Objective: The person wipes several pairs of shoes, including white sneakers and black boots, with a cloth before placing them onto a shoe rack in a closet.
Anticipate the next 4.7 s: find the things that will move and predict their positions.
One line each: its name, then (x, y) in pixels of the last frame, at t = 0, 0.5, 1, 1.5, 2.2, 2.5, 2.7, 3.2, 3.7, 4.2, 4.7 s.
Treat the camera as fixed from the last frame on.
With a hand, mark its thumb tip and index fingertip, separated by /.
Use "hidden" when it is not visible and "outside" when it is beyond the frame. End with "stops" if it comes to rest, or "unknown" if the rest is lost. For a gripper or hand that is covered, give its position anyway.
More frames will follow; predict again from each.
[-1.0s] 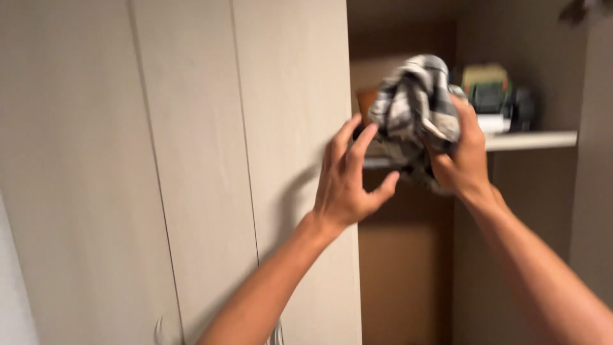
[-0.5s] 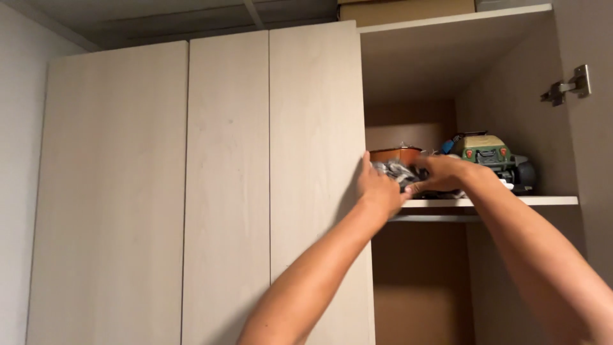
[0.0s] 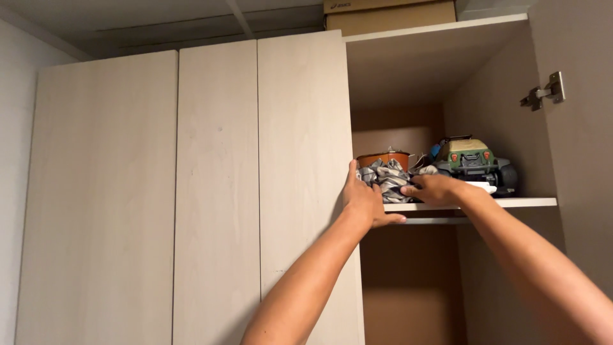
black and white plaid cloth: (389, 180) (382, 176) (406, 45) hidden hidden hidden hidden hidden hidden hidden hidden
light wood closet door with red strap: (583, 153) (583, 153) (583, 153) (583, 153) outside outside outside outside outside (440, 317) (426, 297)
left hand: (407, 217)/(375, 185) (392, 214)/(368, 182) (397, 270)/(377, 220) outside outside outside outside outside outside outside outside
right hand: (401, 187)/(411, 186) (404, 178)/(410, 176) (451, 215)/(440, 204) outside outside outside outside outside outside outside outside/(379, 344)

